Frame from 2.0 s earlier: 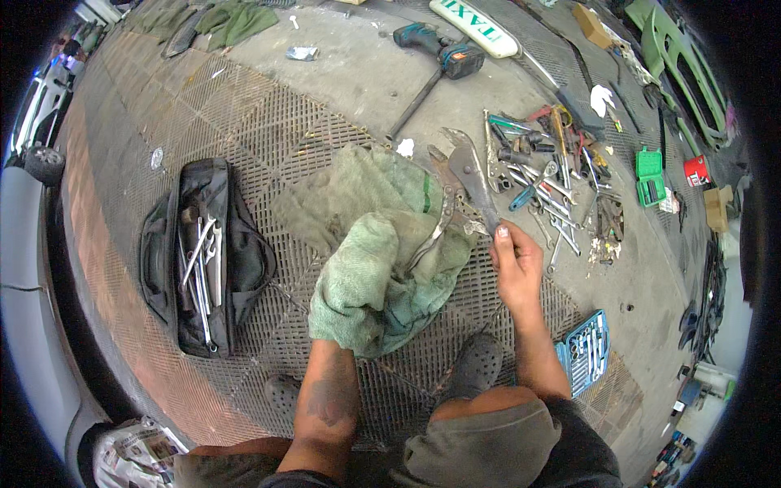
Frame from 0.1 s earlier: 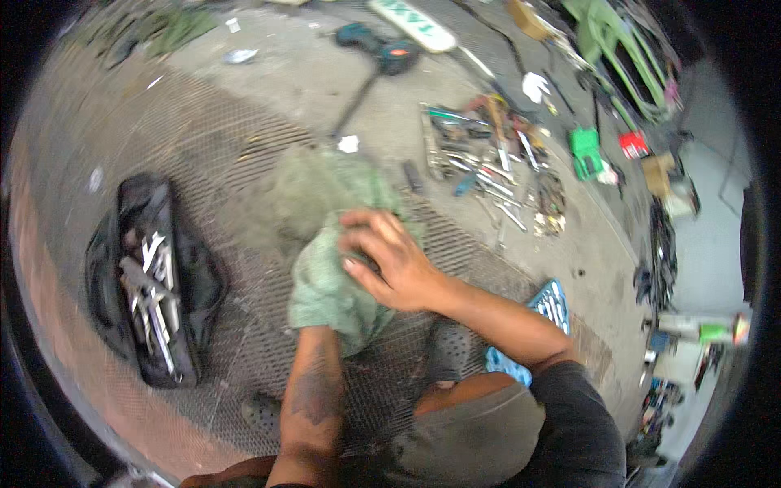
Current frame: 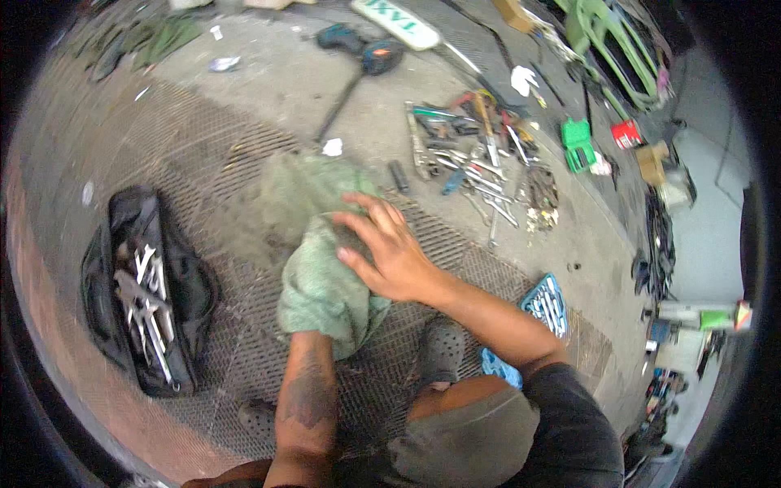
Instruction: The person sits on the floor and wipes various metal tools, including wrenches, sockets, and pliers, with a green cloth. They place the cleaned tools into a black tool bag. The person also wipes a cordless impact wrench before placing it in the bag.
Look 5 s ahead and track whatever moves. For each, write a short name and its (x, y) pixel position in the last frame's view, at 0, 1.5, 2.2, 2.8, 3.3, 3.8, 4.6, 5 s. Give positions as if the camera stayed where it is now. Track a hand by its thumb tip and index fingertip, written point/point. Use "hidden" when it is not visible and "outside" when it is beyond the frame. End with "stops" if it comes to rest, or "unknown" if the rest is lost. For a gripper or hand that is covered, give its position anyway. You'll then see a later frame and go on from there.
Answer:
light green cloth: (327, 287) (324, 256) (336, 265) (333, 262) (339, 268) (320, 271) (314, 276) (331, 262)
shiny combination wrench: (502, 212) (495, 219) (362, 239) (343, 238) (349, 211) (322, 248) hidden hidden
left hand: (333, 241)/(344, 228) (306, 244)/(302, 226) (295, 207)/(328, 201) (314, 203)/(329, 191) (361, 242)/(351, 218) (282, 228)/(302, 233) (320, 249)/(306, 223) (322, 239)/(308, 214)
right hand: (346, 248)/(342, 213) (492, 237)/(500, 238) (396, 266)/(394, 277) (375, 280)/(366, 283) (375, 260)/(376, 267) (366, 271)/(380, 284) (394, 275)/(401, 269) (488, 244)/(497, 246)

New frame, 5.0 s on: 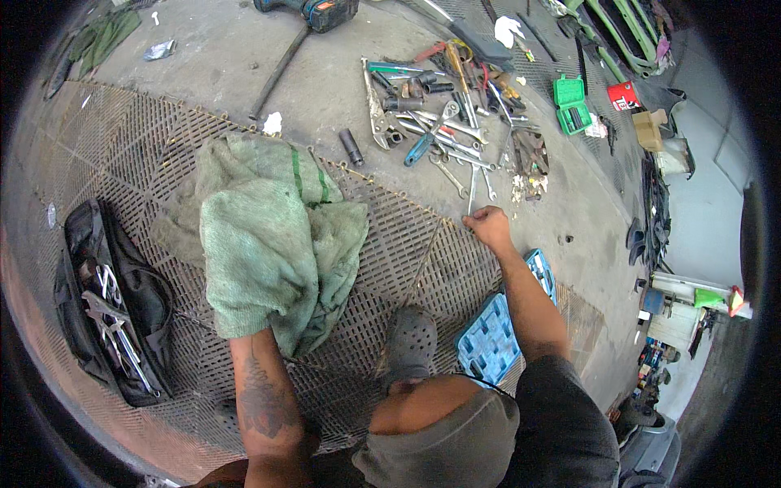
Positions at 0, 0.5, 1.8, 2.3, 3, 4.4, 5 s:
light green cloth: (278, 259) (289, 258) (251, 283) (251, 296) (269, 269) (265, 273) (271, 266)
slim silver combination wrench: (472, 193) (414, 203) (292, 298) (181, 273) hidden hidden hidden
tarnished combination wrench: (449, 177) (449, 177) (449, 177) (451, 177) (453, 176) (282, 220) (293, 231)
left hand: (266, 235)/(248, 207) (309, 241)/(286, 213) (212, 225)/(236, 210) (229, 269)/(228, 258) (265, 230)/(256, 207) (232, 209)/(259, 210) (240, 204)/(263, 207)
right hand: (467, 218)/(478, 219) (427, 245)/(423, 252) (349, 290)/(362, 310) (185, 268)/(204, 275) (462, 205)/(468, 195) (303, 238)/(298, 242) (316, 238)/(307, 256)

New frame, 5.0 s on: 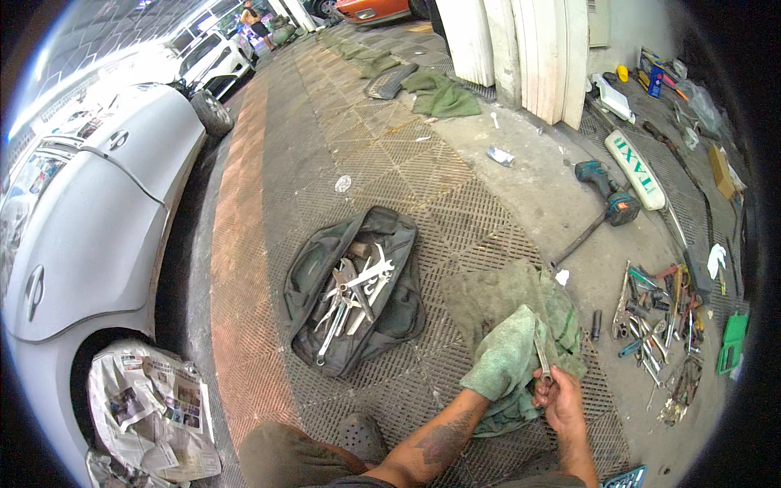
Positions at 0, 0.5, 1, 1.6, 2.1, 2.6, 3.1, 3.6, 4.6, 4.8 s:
tarnished combination wrench: (542, 355) (534, 362) (538, 357) (539, 350) (538, 342) (534, 338) hidden hidden hidden hidden
blue-handled ratchet: (639, 343) (639, 343) (639, 343) (639, 343) (639, 343) (639, 343) (639, 343) (633, 343) (617, 342) (541, 356)
left hand: (525, 316)/(533, 327) (529, 328)/(527, 323) (532, 322)/(533, 319) (526, 320)/(529, 325) (531, 340)/(533, 330) (522, 323)/(521, 323) (518, 336)/(519, 326) (523, 334)/(521, 324) (534, 349)/(537, 335) (540, 323)/(541, 326)
right hand: (554, 367)/(539, 375) (539, 380)/(525, 385) (535, 380)/(534, 381) (543, 369)/(541, 377) (538, 359)/(539, 361) (545, 360)/(542, 370) (561, 344)/(557, 334) (557, 383)/(557, 377) (585, 381)/(580, 389) (524, 405)/(529, 406)

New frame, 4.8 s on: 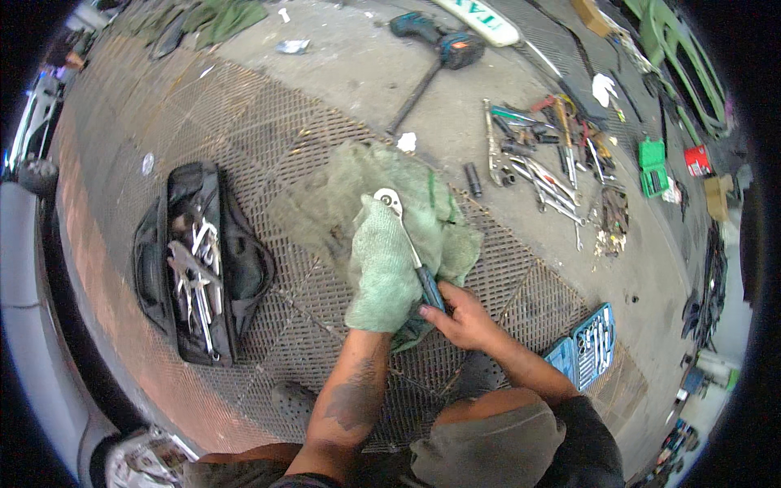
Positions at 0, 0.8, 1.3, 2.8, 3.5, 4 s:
light green cloth: (393, 262) (369, 272) (388, 262) (374, 275) (367, 257) (389, 270)
blue-handled ratchet: (411, 248) (388, 286) (401, 230) (368, 236) (205, 247) (205, 247)
left hand: (394, 208)/(398, 210) (342, 208)/(355, 203) (383, 212)/(399, 207) (352, 237)/(367, 242) (316, 242)/(334, 242) (351, 222)/(370, 212)
right hand: (426, 306)/(434, 301) (424, 335)/(424, 347) (416, 286)/(433, 282) (373, 293)/(397, 301) (206, 310)/(226, 311) (532, 207)/(533, 187)

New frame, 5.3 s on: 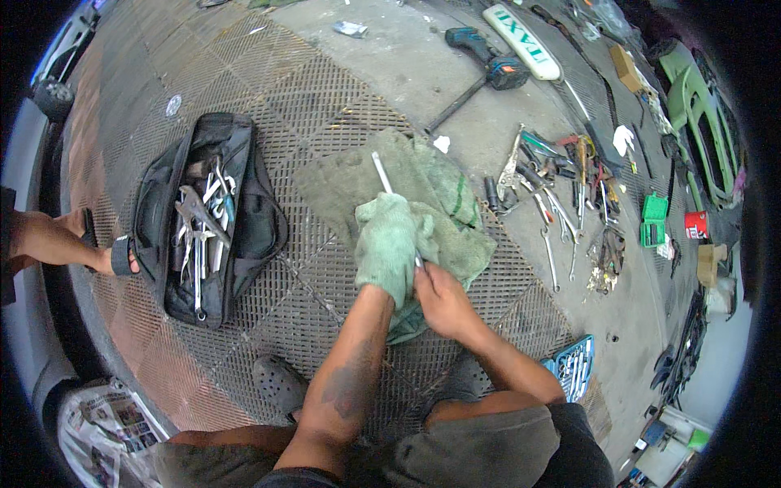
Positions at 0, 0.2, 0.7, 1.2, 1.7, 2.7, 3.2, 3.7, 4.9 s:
light green cloth: (398, 254) (382, 253) (379, 247) (406, 257) (406, 262) (400, 248) (420, 247) stops
long chrome extension bar: (395, 207) (389, 255) (410, 218) (441, 253) (433, 184) (193, 249) stops
black deep socket: (492, 193) (492, 193) (492, 193) (492, 193) (492, 193) (492, 193) (493, 182) (453, 238) hidden
left hand: (394, 204)/(403, 214) (343, 187)/(366, 189) (360, 190)/(373, 185) (432, 242)/(430, 230) (418, 238)/(428, 237) (415, 218)/(405, 195) (440, 228)/(435, 209) (422, 205)/(440, 203) (422, 210)/(424, 195)
right hand: (415, 269)/(416, 275) (416, 308)/(423, 309) (435, 297)/(444, 284) (455, 205)/(447, 213) (424, 173)/(421, 189) (515, 221)/(520, 212) (480, 193)/(491, 200) (451, 250)/(458, 239) (558, 245)/(561, 231)

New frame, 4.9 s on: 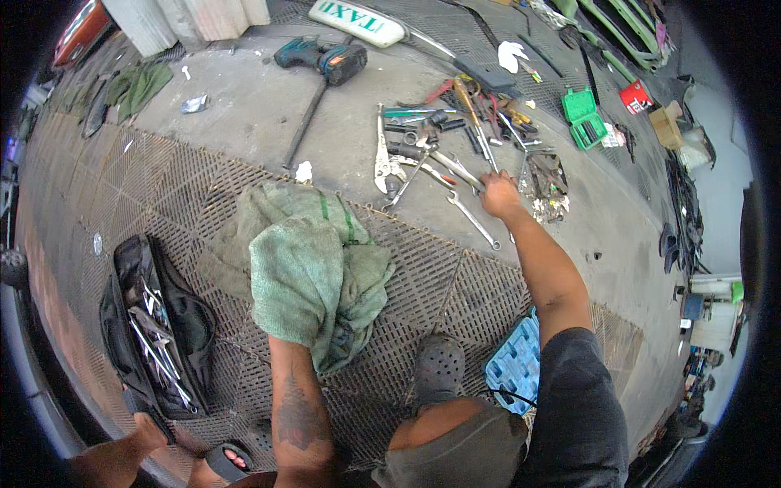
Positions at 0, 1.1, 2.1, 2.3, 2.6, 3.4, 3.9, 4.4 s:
light green cloth: (311, 287) (320, 287) (271, 296) (281, 294) (299, 292) (281, 292) (289, 288) (296, 290)
large long combination wrench: (461, 172) (315, 226) (347, 268) (356, 306) (308, 261) (294, 263) (295, 264) (167, 349)
left hand: (296, 252)/(299, 233) (334, 253)/(334, 256) (228, 259)/(240, 241) (248, 263)/(253, 247) (267, 234)/(288, 232) (257, 244)/(268, 245) (251, 246)/(264, 242) (293, 297)/(305, 291)
right hand: (484, 197)/(482, 182) (362, 297)/(363, 285) (461, 304)/(469, 295) (457, 283)/(466, 260) (261, 189)/(264, 170) (329, 316)/(319, 292) (311, 327)/(317, 316) (183, 366)/(182, 351)

